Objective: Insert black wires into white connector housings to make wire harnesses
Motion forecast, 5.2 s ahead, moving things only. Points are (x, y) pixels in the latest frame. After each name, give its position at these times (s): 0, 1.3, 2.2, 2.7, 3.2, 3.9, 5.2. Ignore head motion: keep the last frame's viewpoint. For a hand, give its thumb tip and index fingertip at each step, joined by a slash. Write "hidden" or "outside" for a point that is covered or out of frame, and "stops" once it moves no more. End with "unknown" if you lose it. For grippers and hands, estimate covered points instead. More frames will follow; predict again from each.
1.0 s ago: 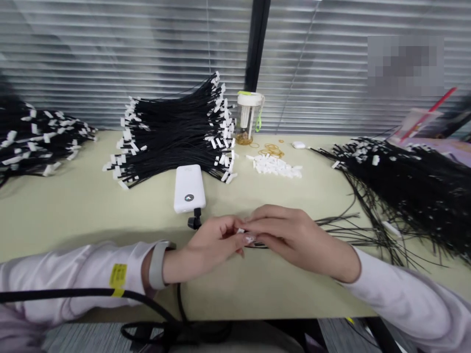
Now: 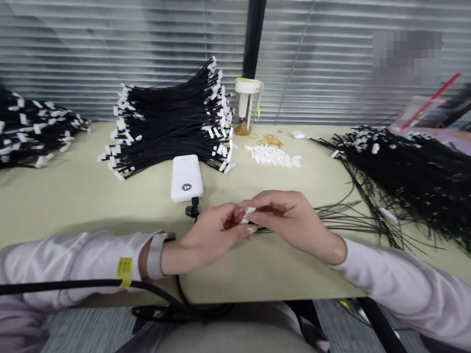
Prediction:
small white connector housing: (249, 213) (242, 205) (241, 205) (238, 203) (238, 202) (242, 206) (233, 196)
black wire harness with white connector: (266, 229) (264, 237) (267, 236) (278, 233) (279, 233) (275, 239) (266, 222)
left hand: (253, 227)/(244, 227) (249, 217)/(236, 227) (250, 214)/(236, 226) (248, 211)/(234, 223) (248, 211)/(238, 223) (250, 215)/(239, 226) (241, 203)/(239, 213)
right hand: (251, 218)/(246, 210) (251, 223)/(259, 240) (256, 220)/(256, 224) (319, 158)/(312, 151) (284, 176)/(282, 172) (257, 204)/(255, 209) (265, 214)/(271, 221)

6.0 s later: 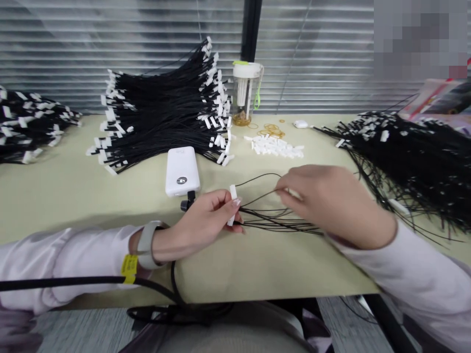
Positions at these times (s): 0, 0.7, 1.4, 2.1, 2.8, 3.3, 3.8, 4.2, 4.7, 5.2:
small white connector housing: (233, 192) (236, 195) (237, 197) (238, 198) (239, 202) (222, 185) (220, 183) (224, 185) (231, 191) (232, 191)
black wire harness with white connector: (278, 222) (281, 222) (277, 227) (277, 227) (275, 238) (269, 203) (269, 200) (265, 208) (261, 217) (261, 217)
left hand: (245, 202)/(238, 215) (246, 205)/(241, 217) (248, 207)/(243, 217) (248, 207)/(245, 218) (250, 210)/(244, 223) (234, 190)/(232, 200) (231, 189)/(229, 197) (234, 191)/(234, 201) (242, 198)/(240, 211) (243, 199)/(240, 212)
right hand: (281, 190)/(284, 194) (297, 164)/(287, 169) (267, 192)/(260, 192) (269, 192)/(268, 202) (261, 197)/(255, 198) (287, 191)/(294, 201) (288, 188)/(286, 189) (272, 203)/(279, 216) (260, 208)/(260, 213) (262, 209)/(263, 209)

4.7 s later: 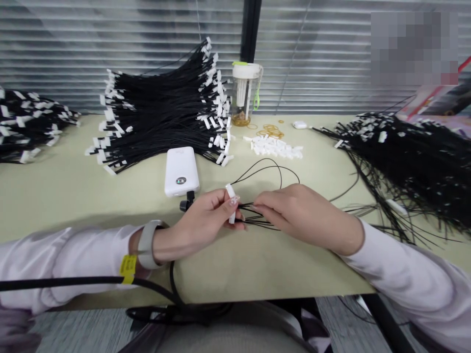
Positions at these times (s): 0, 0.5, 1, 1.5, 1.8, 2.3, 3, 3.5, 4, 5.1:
small white connector housing: (230, 191) (232, 191) (230, 190) (229, 188) (225, 186) (226, 186) (226, 187) (235, 195) (233, 192) (238, 199)
black wire harness with white connector: (261, 217) (261, 217) (259, 216) (268, 213) (266, 210) (259, 209) (275, 210) (279, 222) (279, 221) (276, 236)
left hand: (241, 198)/(240, 211) (242, 199)/(239, 212) (241, 197)/(238, 209) (238, 194)/(237, 206) (237, 190)/(232, 201) (236, 191)/(233, 202) (237, 192)/(235, 202) (245, 204)/(241, 214) (243, 201)/(238, 212) (247, 207)/(241, 221)
right hand: (260, 208)/(260, 213) (262, 209)/(263, 209) (257, 207)/(260, 209) (270, 200)/(273, 201) (276, 201)/(275, 203) (267, 204)/(265, 204) (322, 153)/(316, 149) (283, 178)/(276, 170) (285, 189)/(286, 196) (266, 198)/(261, 198)

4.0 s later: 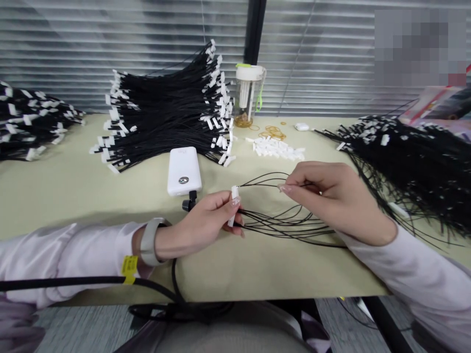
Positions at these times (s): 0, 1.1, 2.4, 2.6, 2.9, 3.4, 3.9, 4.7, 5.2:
small white connector housing: (235, 192) (240, 199) (242, 206) (242, 202) (236, 193) (235, 192) (236, 192) (240, 197) (241, 200)
black wire harness with white connector: (280, 222) (277, 236) (277, 249) (277, 248) (265, 226) (259, 223) (270, 223) (281, 232) (280, 233)
left hand: (244, 201)/(239, 212) (249, 207)/(242, 221) (252, 214)/(241, 228) (251, 210)/(242, 224) (246, 201)/(242, 212) (244, 200)/(242, 211) (244, 201)/(242, 210) (248, 206)/(244, 217) (250, 210)/(243, 221)
right hand: (286, 189)/(287, 197) (268, 199)/(263, 199) (265, 209)/(261, 212) (268, 204)/(261, 206) (273, 215)/(266, 219) (260, 218)/(263, 225) (273, 204)/(280, 210) (269, 191)/(267, 197) (265, 196)/(264, 204)

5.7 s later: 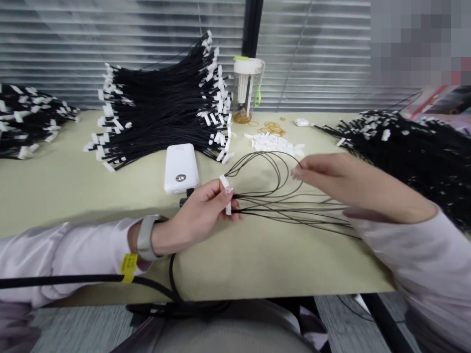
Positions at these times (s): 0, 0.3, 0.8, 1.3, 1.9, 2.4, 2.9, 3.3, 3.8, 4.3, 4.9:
small white connector housing: (224, 182) (224, 181) (226, 183) (235, 191) (236, 194) (236, 194) (239, 201) stops
black wire harness with white connector: (274, 200) (267, 202) (272, 201) (276, 226) (276, 231) (276, 232) (275, 240) (274, 240) (275, 242) (277, 245) (279, 244)
left hand: (234, 190)/(233, 199) (235, 189)/(233, 198) (237, 190)/(235, 200) (244, 202)/(241, 213) (246, 203)/(242, 215) (245, 203)/(240, 216) (248, 211)/(239, 224) (247, 209)/(239, 223) (248, 210)/(240, 224) (251, 215)/(243, 228) (251, 213)/(243, 225)
right hand: (290, 179)/(294, 185) (279, 205)/(284, 219) (329, 156)/(322, 154) (273, 186)/(263, 189) (271, 194)/(264, 201) (270, 194)/(266, 202) (261, 198)/(258, 200) (260, 196)/(257, 197) (263, 195)/(257, 198) (264, 200)/(257, 204) (259, 196)/(256, 199)

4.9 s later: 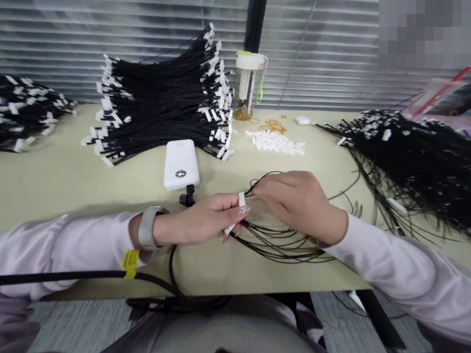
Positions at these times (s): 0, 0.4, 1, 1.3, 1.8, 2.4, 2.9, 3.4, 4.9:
small white connector housing: (241, 199) (226, 177) (230, 181) (237, 189) (240, 194) (241, 195) (242, 197) (227, 178) (236, 183)
black wire harness with white connector: (279, 241) (271, 196) (272, 197) (277, 206) (275, 223) (275, 224) (273, 227) (263, 193) (274, 221)
left hand: (252, 210)/(243, 222) (237, 183)/(234, 193) (240, 188)/(237, 200) (246, 199)/(242, 211) (248, 205)/(243, 216) (248, 206)/(241, 218) (248, 208)/(241, 221) (239, 186)/(234, 198) (240, 190)/(239, 205)
right hand: (260, 193)/(257, 196) (284, 190)/(294, 198) (363, 114)/(354, 104) (302, 154)/(298, 149) (264, 191)/(263, 199) (263, 192)/(265, 201) (261, 194)/(259, 202) (279, 189)/(282, 196) (267, 191)/(261, 195)

